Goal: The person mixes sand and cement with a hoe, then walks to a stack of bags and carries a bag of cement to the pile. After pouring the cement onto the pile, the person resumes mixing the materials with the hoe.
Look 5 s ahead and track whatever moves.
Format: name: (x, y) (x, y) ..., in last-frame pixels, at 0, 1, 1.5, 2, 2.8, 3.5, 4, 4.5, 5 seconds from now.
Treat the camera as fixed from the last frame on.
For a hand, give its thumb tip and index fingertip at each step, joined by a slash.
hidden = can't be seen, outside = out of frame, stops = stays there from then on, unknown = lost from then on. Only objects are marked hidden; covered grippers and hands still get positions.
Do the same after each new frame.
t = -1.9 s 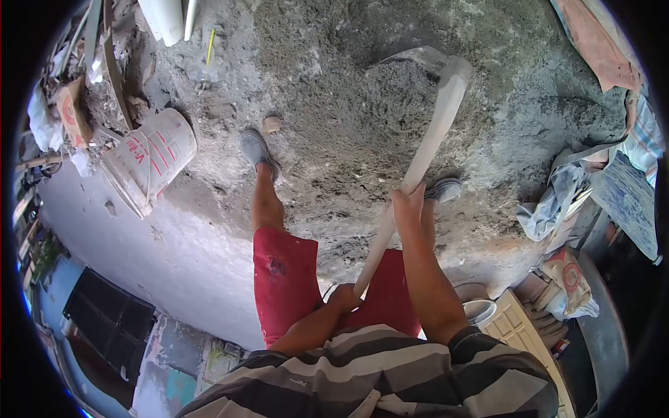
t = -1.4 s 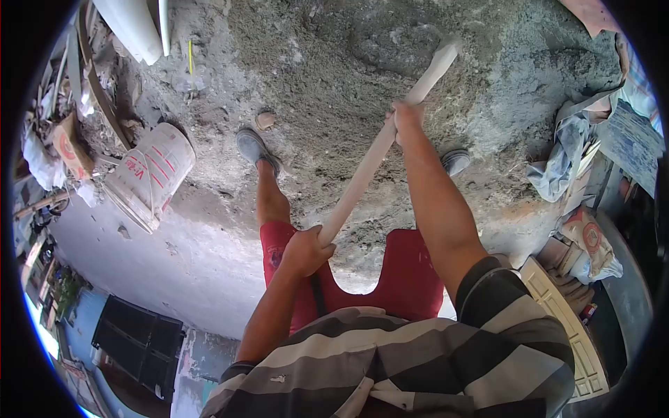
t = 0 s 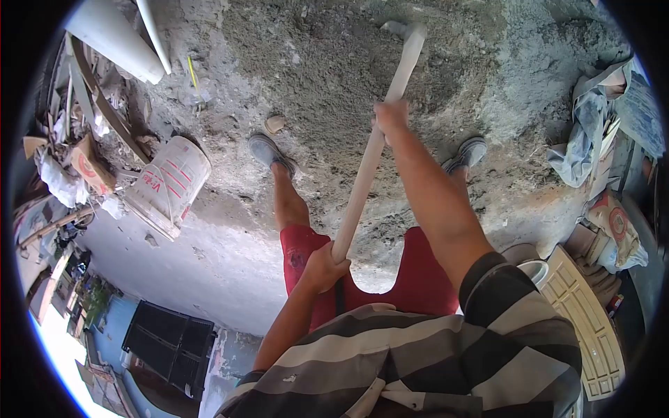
hoe with a pale wooden handle: (378, 136) (378, 173) (349, 57) (404, 141) (402, 83) (376, 102) (457, 86) (422, 132) (456, 55)
left hand: (348, 260)/(339, 247) (294, 308)/(290, 301) (337, 183)/(327, 178) (398, 282)/(388, 276) (417, 237)/(406, 233) (460, 206)/(461, 203) (476, 249)/(466, 245) (385, 272)/(380, 267) (416, 150)/(409, 141)
right hand: (381, 100)/(396, 98) (354, 181)/(368, 172) (347, 24)/(349, 25) (385, 150)/(390, 145) (390, 94)/(403, 87) (358, 84)/(369, 69) (439, 89)/(445, 80) (405, 139)/(415, 135) (456, 31)/(458, 35)

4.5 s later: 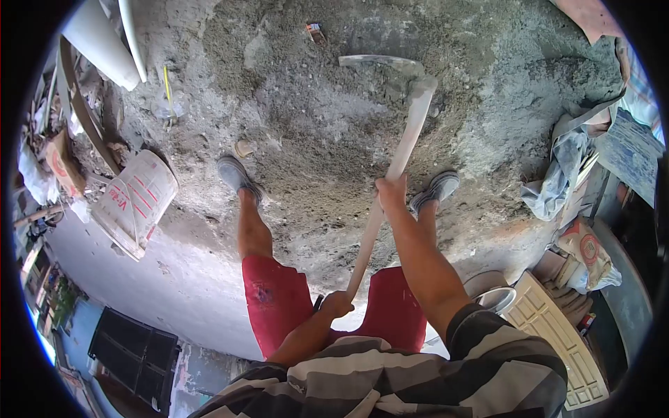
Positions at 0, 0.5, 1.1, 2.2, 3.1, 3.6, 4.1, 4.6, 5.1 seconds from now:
hoe with a pale wooden handle: (396, 170) (442, 94) (413, 186) (394, 185) (345, 219) (379, 268) (355, 261) (349, 222) (367, 275)
left hand: (352, 308)/(347, 302) (390, 195)/(383, 184) (290, 299)/(286, 292) (329, 315)/(321, 304) (330, 327)/(322, 316) (317, 344)/(314, 334) (294, 357)/(292, 351) (333, 314)/(327, 305) (300, 353)/(297, 349)
right hand: (378, 178)/(389, 173) (443, 66)/(445, 70) (401, 179)/(409, 175) (396, 141)/(405, 140) (347, 174)/(353, 171) (385, 243)/(391, 237) (341, 262)/(347, 258) (347, 185)/(352, 184) (354, 277)/(359, 271)

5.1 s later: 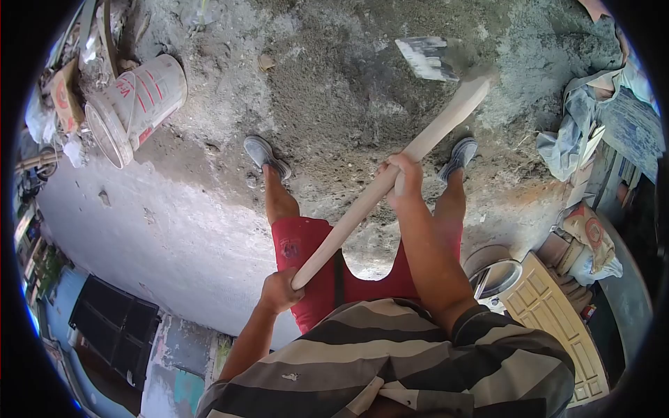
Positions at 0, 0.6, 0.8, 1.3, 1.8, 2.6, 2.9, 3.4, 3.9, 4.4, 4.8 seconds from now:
hoe with a pale wooden handle: (406, 159) (372, 183) (385, 145) (347, 183) (406, 138) (418, 147) (383, 190) (376, 139) (350, 197) (323, 136) (327, 178)
left hand: (302, 285)/(298, 279) (290, 315)/(285, 309) (308, 279)/(301, 271) (287, 316)/(281, 311) (358, 255)/(350, 245) (362, 263)/(357, 252) (284, 301)/(281, 294) (323, 249)/(317, 239) (262, 298)/(258, 294) (281, 255)/(276, 251) (246, 263)/(245, 257)
right hand: (393, 153)/(397, 151) (351, 183)/(360, 177) (377, 129)/(383, 127) (331, 186)/(338, 182) (403, 112)/(406, 113) (417, 123)/(420, 125) (368, 189)/(372, 189) (382, 110)/(389, 111) (334, 195)/(339, 194) (325, 113)/(337, 112) (333, 160)/(339, 159)

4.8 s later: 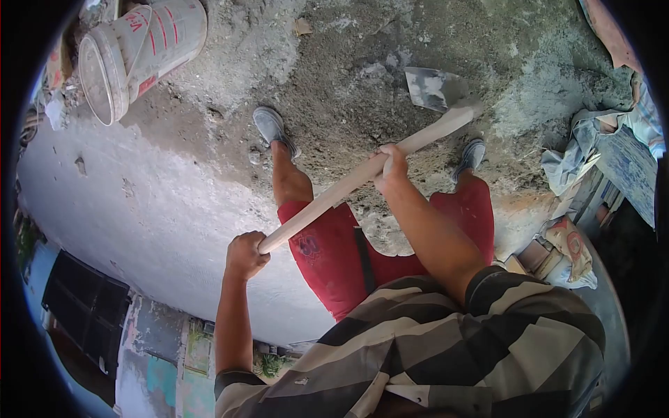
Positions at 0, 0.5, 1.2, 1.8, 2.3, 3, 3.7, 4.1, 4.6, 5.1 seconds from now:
hoe with a pale wooden handle: (378, 163) (348, 177) (354, 181) (365, 157) (344, 171) (417, 230) (407, 215) (439, 224) (423, 209) (459, 189)
left hand: (267, 253)/(266, 246) (234, 248)/(233, 237) (249, 268)/(245, 253) (254, 229)/(252, 219) (214, 250)/(209, 243) (358, 339)/(361, 327) (381, 318)/(374, 307) (370, 298)/(364, 292) (320, 247)/(317, 246) (299, 243)/(295, 241)
right hand: (383, 145)/(386, 145) (358, 157)/(365, 159) (355, 163)/(361, 167) (381, 134)/(383, 138) (337, 164)/(346, 163) (410, 227)/(417, 224) (400, 213)/(402, 209) (431, 228)/(434, 219) (416, 219)/(418, 208) (457, 186)/(458, 174)

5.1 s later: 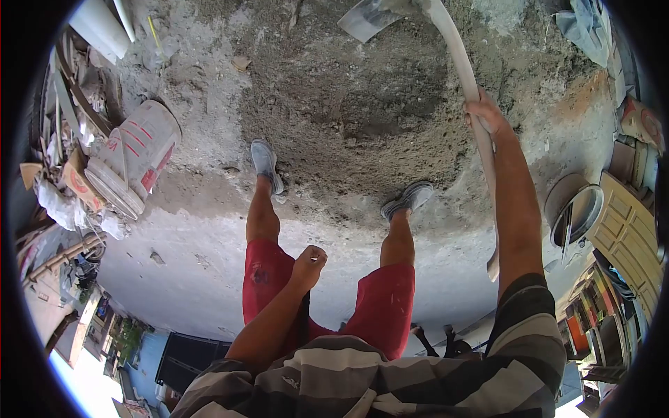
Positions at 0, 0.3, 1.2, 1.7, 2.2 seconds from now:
hoe with a pale wooden handle: (476, 110) (483, 113) (280, 113) (269, 174) (286, 167)
left hand: (325, 257)/(322, 256) (352, 262)/(350, 258) (260, 262)/(259, 252) (195, 286)/(196, 276) (202, 270)/(201, 257)
right hand: (466, 106)/(465, 93) (474, 120)/(475, 110) (290, 87)/(317, 80) (250, 173)/(273, 172) (295, 149)/(317, 154)

